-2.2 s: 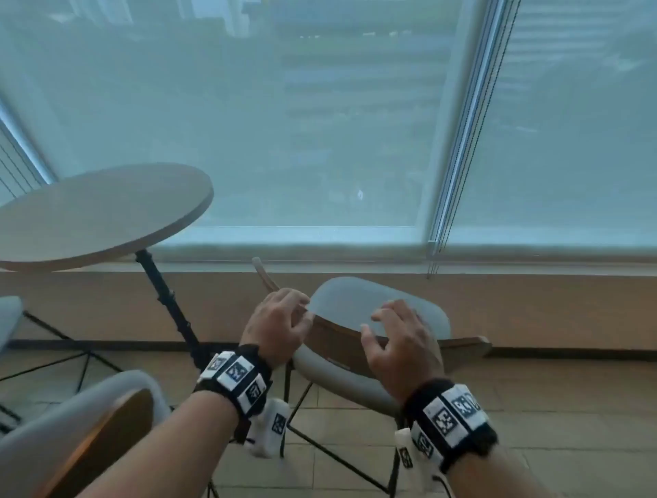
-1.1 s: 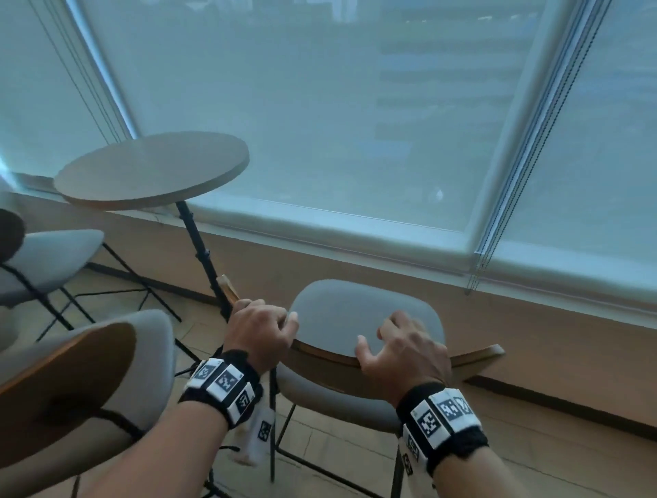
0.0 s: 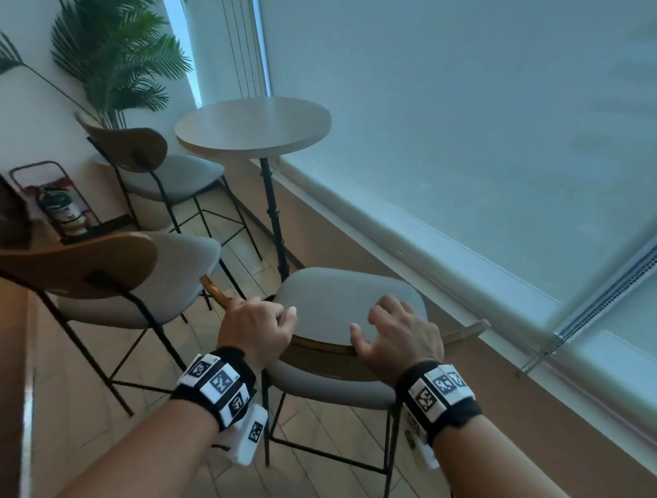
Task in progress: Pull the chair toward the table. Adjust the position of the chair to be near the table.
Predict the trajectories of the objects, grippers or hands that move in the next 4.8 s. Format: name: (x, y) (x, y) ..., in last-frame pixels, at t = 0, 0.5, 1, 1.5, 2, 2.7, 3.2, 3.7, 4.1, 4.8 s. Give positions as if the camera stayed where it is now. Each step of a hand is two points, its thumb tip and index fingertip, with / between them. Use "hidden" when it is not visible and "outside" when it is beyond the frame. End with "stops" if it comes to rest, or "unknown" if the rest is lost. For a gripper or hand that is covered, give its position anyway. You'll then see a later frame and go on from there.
gray bar chair with wooden backrest: (334, 344) (340, 343) (365, 320) (358, 311) (353, 304) (328, 296) stops
gray bar chair with wooden backrest: (133, 287) (133, 287) (133, 287) (133, 287) (133, 287) (133, 287) (133, 287) (107, 280) (81, 272) (71, 270)
left hand: (291, 308)/(273, 335) (319, 314)/(308, 346) (377, 286)/(365, 314) (378, 265)/(373, 294) (375, 255)/(369, 279) unknown
right hand: (352, 324)/(371, 325) (379, 304)/(387, 298) (413, 269)/(417, 266) (410, 248)/(412, 254) (407, 237)/(408, 245) unknown

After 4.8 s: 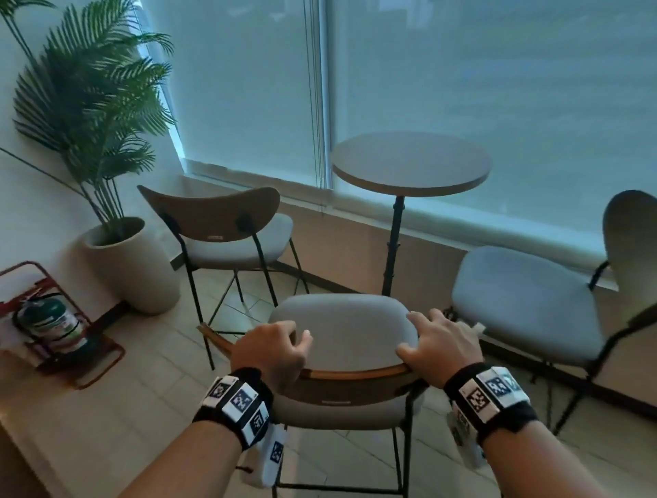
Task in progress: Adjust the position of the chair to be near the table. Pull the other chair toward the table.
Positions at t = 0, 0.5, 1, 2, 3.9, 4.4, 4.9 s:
gray bar chair with wooden backrest: (342, 370) (335, 370) (331, 363) (331, 369) (334, 356) stops
left hand: (309, 328)/(297, 349) (287, 323)/(273, 342) (266, 306)/(251, 320) (262, 304)/(242, 323) unknown
right hand: (398, 339)/(407, 320) (377, 355)/(394, 348) (342, 347)/(362, 342) (324, 354)/(345, 359) unknown

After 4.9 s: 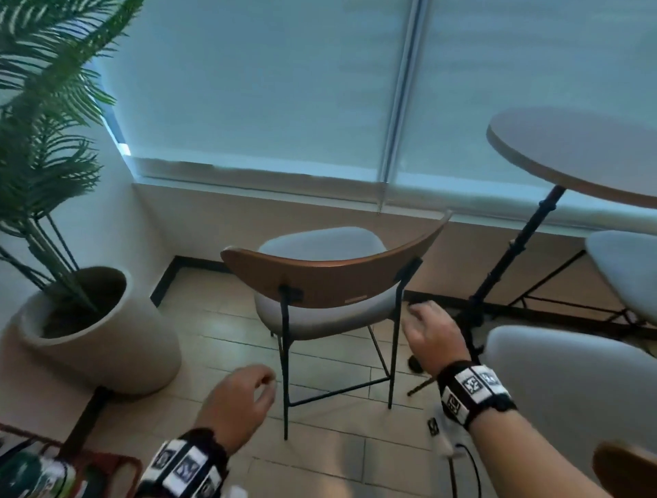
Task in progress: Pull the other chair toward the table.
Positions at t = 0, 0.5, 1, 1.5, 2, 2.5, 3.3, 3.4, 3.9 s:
gray bar chair with wooden backrest: (326, 290) (327, 277) (327, 271) (322, 265) (327, 265) (335, 262) (347, 247) (350, 245) (353, 236)

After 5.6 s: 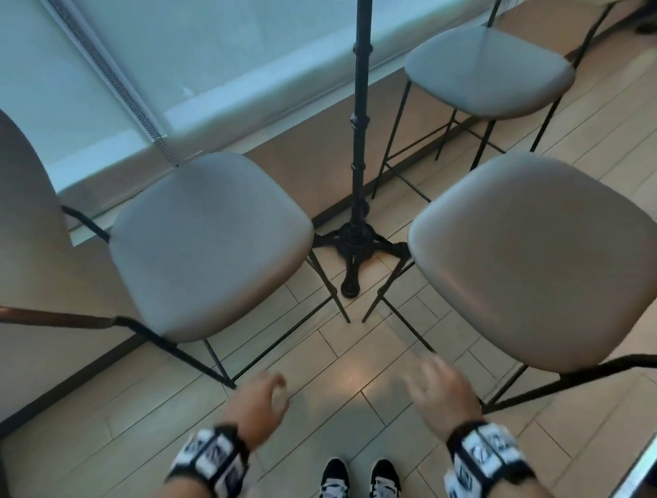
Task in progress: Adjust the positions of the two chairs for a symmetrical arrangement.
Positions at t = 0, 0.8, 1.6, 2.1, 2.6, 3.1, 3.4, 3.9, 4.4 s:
gray bar chair with wooden backrest: (534, 262) (523, 266) (520, 276) (507, 277) (509, 276) (508, 277) (508, 276) (509, 276) (507, 271)

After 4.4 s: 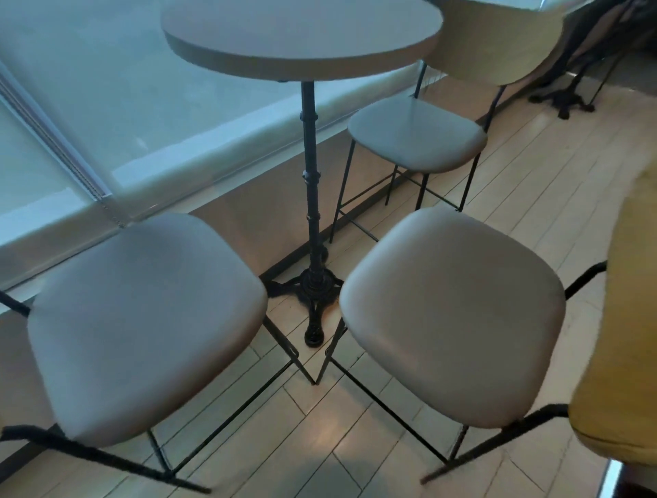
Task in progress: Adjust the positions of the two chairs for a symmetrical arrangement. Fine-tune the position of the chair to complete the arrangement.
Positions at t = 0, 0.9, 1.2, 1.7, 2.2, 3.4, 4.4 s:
gray bar chair with wooden backrest: (457, 318) (457, 318) (457, 318) (457, 318) (457, 318) (465, 318) (478, 311)

